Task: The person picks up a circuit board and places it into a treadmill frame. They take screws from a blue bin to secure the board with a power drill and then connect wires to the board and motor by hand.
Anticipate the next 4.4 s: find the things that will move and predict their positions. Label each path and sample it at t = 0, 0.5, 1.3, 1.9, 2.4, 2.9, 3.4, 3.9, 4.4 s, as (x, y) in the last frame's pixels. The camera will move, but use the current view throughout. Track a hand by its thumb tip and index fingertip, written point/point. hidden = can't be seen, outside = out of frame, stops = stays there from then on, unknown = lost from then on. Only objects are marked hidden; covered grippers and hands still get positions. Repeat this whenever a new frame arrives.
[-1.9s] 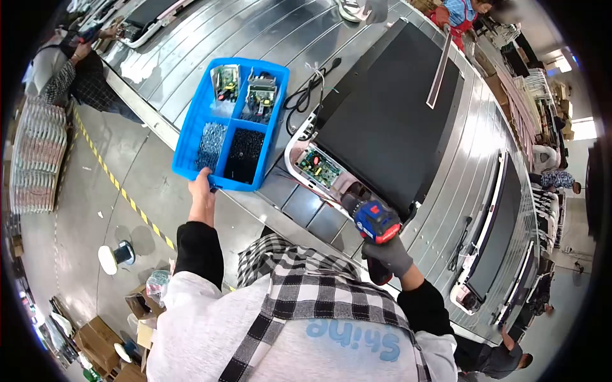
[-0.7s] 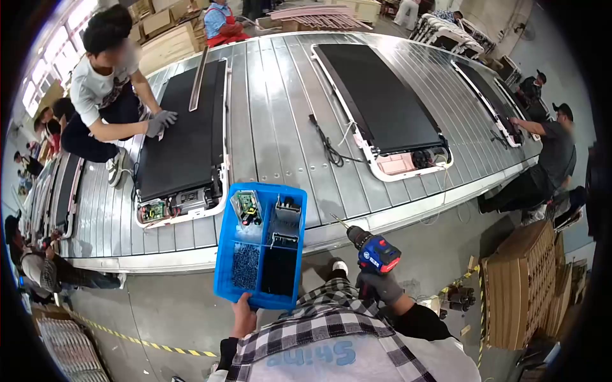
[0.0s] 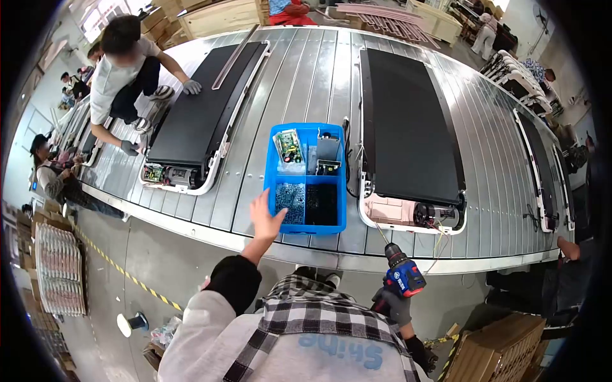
blue and red cordless drill: (403, 274) (420, 282) (471, 244) (360, 202) (309, 192) (326, 186) (377, 191) (412, 202) (405, 211)
green circuit board on metal bracket: (328, 165) (326, 160) (394, 210) (386, 207) stops
small silver screw: hidden hidden hidden hidden hidden (292, 207) (313, 199) (333, 202) hidden
left hand: (284, 210)/(266, 188) (316, 168)/(315, 150) (394, 208)/(394, 201) (302, 225)/(299, 218) (287, 217)/(288, 211) (291, 211)/(291, 208) (304, 196)/(309, 196) (329, 196)/(332, 200) (313, 193)/(317, 194)
right hand: (383, 294)/(384, 280) (395, 295)/(400, 284) (457, 258)/(455, 247) (365, 227)/(357, 213) (319, 214)/(320, 214) (336, 211)/(332, 205) (387, 222)/(372, 208) (418, 234)/(405, 217) (408, 222)/(403, 211)

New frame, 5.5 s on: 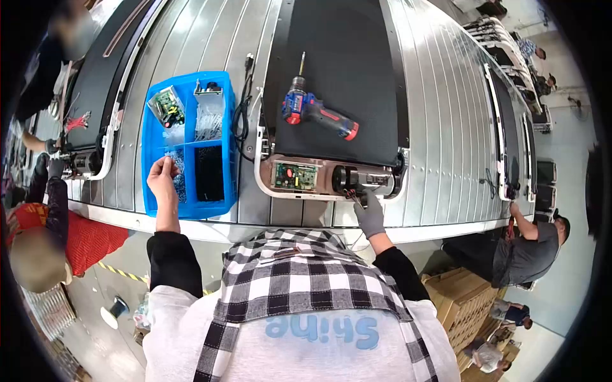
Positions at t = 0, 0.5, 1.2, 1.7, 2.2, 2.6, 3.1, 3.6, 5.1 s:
blue and red cordless drill: (304, 106) (304, 106) (304, 106) (304, 106) (304, 106) (304, 106) (304, 106) (304, 106) (365, 223)
bunch of colored motor wires: (356, 198) (340, 201) (333, 204) (338, 205) (335, 206) (330, 202) (322, 189) (319, 192) (326, 195)
left hand: (171, 157)/(173, 156) (333, 207)/(335, 205) (333, 210)/(333, 207) (346, 209)/(346, 207) (344, 212)/(344, 212) (338, 212)/(338, 213) (320, 189)/(319, 189) stops
right hand: (354, 203)/(363, 189) (352, 212)/(356, 209) (342, 195)/(344, 199) (357, 217)/(357, 224) (349, 222)/(348, 226) (354, 206)/(353, 200) (347, 191)/(347, 186) (332, 193)/(332, 188) (364, 248)/(367, 238)

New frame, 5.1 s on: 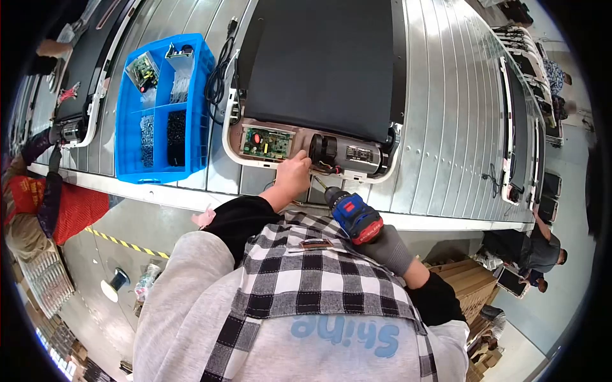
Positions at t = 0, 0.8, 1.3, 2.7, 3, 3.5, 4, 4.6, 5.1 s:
blue and red cordless drill: (355, 217) (332, 213) (332, 209) (390, 205) (343, 204) (175, 139) (178, 126) (181, 123) (220, 152)
bunch of colored motor wires: (318, 175) (320, 170) (318, 171) (277, 179) stops
left hand: (305, 170)/(305, 169) (301, 173)/(306, 168) (301, 172)/(306, 167) (241, 184)/(235, 168) (223, 194)/(213, 181) (132, 167)/(130, 160) (160, 124)/(171, 126) (138, 141)/(146, 135) (168, 139)/(178, 144)
right hand: (350, 247)/(356, 233) (345, 235)/(354, 214) (348, 228)/(356, 210) (381, 234)/(377, 217) (333, 243)/(329, 227) (179, 170)/(187, 165) (179, 171)/(184, 155) (185, 153)/(191, 152) (221, 207)/(226, 186)

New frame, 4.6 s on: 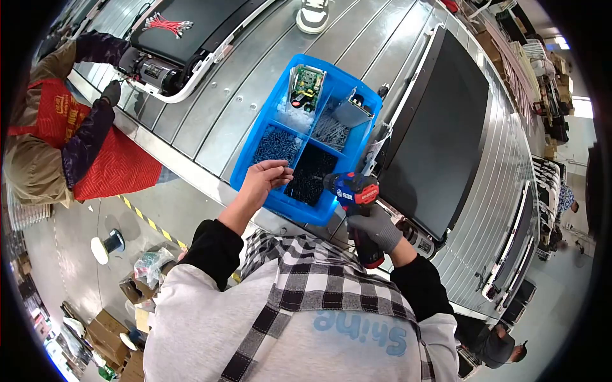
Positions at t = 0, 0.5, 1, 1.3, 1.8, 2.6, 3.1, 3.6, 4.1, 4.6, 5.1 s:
blue and red cordless drill: (353, 190) (409, 254) (428, 297) (437, 298) (419, 299) (411, 266) (404, 261) (398, 259) (426, 271) (433, 287) (416, 299)
left hand: (281, 166)/(288, 162) (337, 198)/(342, 206) (373, 233)/(378, 234) (387, 244)/(389, 247) (393, 241)/(394, 247) (374, 215)/(377, 207) (374, 216)/(378, 205) (373, 214)/(377, 204) (362, 210)/(362, 203) (363, 251)/(368, 249) (358, 248)/(360, 257)
right hand: (350, 220)/(348, 217) (395, 287)/(391, 269) (412, 321)/(417, 298) (421, 321)/(424, 303) (409, 313)/(414, 303) (404, 283)/(403, 277) (401, 280)/(400, 274) (403, 274)/(408, 266) (415, 290)/(419, 275) (422, 307)/(422, 294) (399, 318)/(404, 304)

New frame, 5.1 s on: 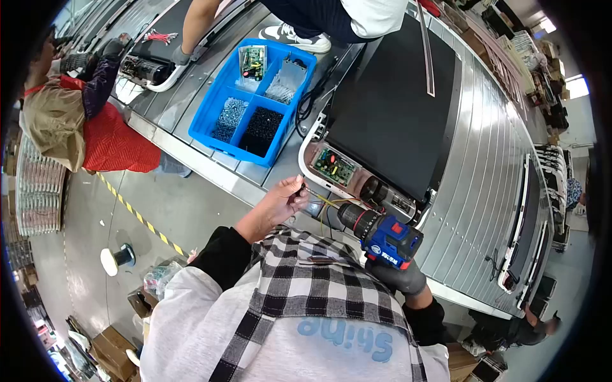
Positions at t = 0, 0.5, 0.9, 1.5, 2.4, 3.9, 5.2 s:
blue and red cordless drill: (387, 238) (382, 239) (360, 179) (343, 153) (400, 230) (381, 187) (347, 184)
left hand: (300, 176)/(304, 189) (311, 163)/(310, 175) (302, 178)/(308, 177) (299, 169)/(305, 172) (328, 168)/(333, 180) (315, 175)/(321, 179) (260, 172)/(271, 179)
right hand: (371, 270)/(371, 245) (363, 263)/(364, 245) (355, 207)/(360, 200) (348, 172)/(354, 170) (386, 257)/(383, 237) (384, 213)/(385, 209) (345, 215)/(348, 206)

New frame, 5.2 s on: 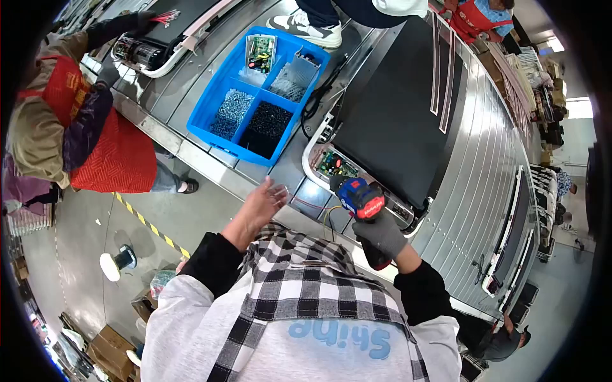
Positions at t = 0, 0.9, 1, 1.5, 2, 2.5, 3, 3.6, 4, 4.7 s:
blue compartment bin: (259, 94) (260, 94) (259, 95) (227, 219) (299, 289) (387, 305) (469, 300) (490, 280) stops
blue and red cordless drill: (360, 198) (345, 184) (355, 185) (363, 252) (404, 292) (451, 354) (465, 365) (487, 339) (498, 324) (502, 305)
green circuit board on metal bracket: (260, 53) (259, 52) (260, 52) (205, 183) (301, 272) (420, 286) (491, 293) (504, 273) (496, 263) (514, 285)
left hand: (266, 178)/(277, 184) (231, 139)/(229, 141) (227, 141)/(223, 144) (223, 274)/(220, 268) (285, 332)/(280, 328) (352, 350)/(359, 342) (450, 332)/(455, 326) (498, 283)/(500, 280) (490, 266)/(490, 264) (510, 287)/(510, 286)
right hand: (356, 229)/(359, 220) (346, 210)/(350, 208) (353, 215)/(356, 211) (369, 266)/(371, 250) (388, 309)/(387, 301) (439, 363)/(443, 357) (459, 367)/(462, 364) (484, 339)/(485, 337) (493, 327)/(493, 324) (498, 311)/(499, 307)

